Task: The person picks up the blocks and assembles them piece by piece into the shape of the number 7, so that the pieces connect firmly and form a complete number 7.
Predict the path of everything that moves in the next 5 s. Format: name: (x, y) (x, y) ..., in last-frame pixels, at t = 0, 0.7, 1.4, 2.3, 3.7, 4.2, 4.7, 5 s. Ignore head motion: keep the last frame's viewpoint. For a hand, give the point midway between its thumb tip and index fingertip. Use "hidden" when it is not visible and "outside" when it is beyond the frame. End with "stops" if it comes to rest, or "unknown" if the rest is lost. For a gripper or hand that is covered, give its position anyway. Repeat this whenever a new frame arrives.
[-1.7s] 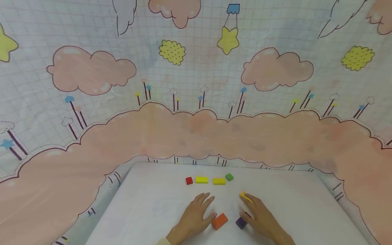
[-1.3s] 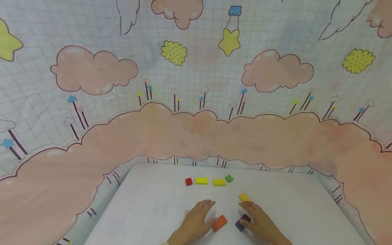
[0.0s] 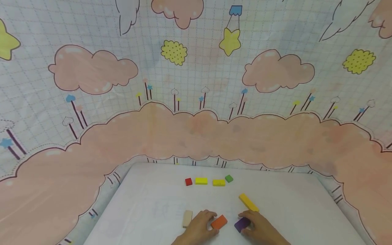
orange rectangular block: (219, 223) (219, 223) (219, 220) (215, 217) (215, 215) stops
purple rectangular block: (242, 224) (242, 225) (243, 221) (233, 209) (226, 206) (226, 206) stops
left hand: (215, 224) (214, 225) (214, 223) (209, 220) (210, 217) (211, 216) (208, 212) (208, 212)
right hand: (235, 225) (238, 226) (238, 222) (228, 209) (222, 207) (222, 206) (227, 199) (227, 201)

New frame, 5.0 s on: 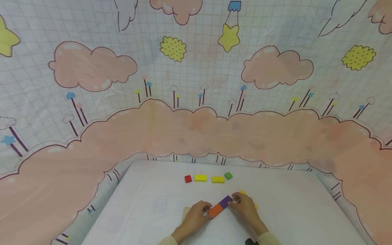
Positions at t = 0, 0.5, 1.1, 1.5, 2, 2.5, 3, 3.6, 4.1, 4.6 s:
orange rectangular block: (216, 211) (216, 212) (221, 211) (223, 212) (224, 216) stops
left hand: (208, 212) (209, 214) (216, 212) (218, 214) (219, 218) (219, 217) (221, 213) stops
right hand: (227, 200) (226, 200) (226, 196) (227, 197) (226, 199) (226, 201) (225, 202) (225, 197) (227, 187) (223, 181)

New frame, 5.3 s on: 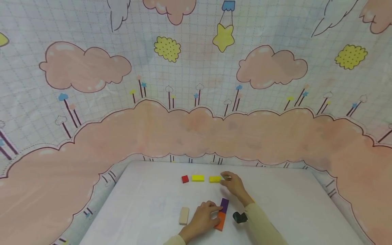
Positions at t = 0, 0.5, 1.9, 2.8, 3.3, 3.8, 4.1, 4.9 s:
short yellow block: (215, 179) (215, 180) (215, 179) (217, 181) (218, 183) (222, 185) (224, 186) (226, 188)
right hand: (217, 178) (215, 179) (214, 180) (215, 182) (217, 184) (221, 185) (223, 185) (225, 188)

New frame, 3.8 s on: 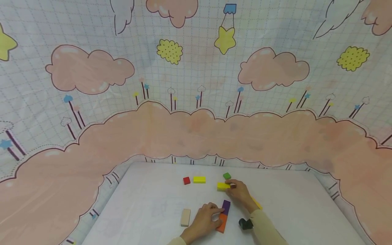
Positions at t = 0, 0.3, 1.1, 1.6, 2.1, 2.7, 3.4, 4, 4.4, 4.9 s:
short yellow block: (224, 186) (225, 187) (228, 190) (231, 193) stops
right hand: (222, 186) (224, 186) (227, 189) (230, 192) (231, 194) (231, 194) (232, 189) (232, 192) stops

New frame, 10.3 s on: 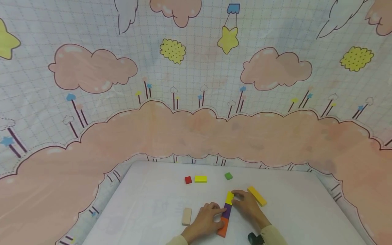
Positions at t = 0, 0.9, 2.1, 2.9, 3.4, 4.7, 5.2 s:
right hand: (228, 196) (231, 194) (252, 193) (258, 199) (258, 203) (261, 199) (257, 193)

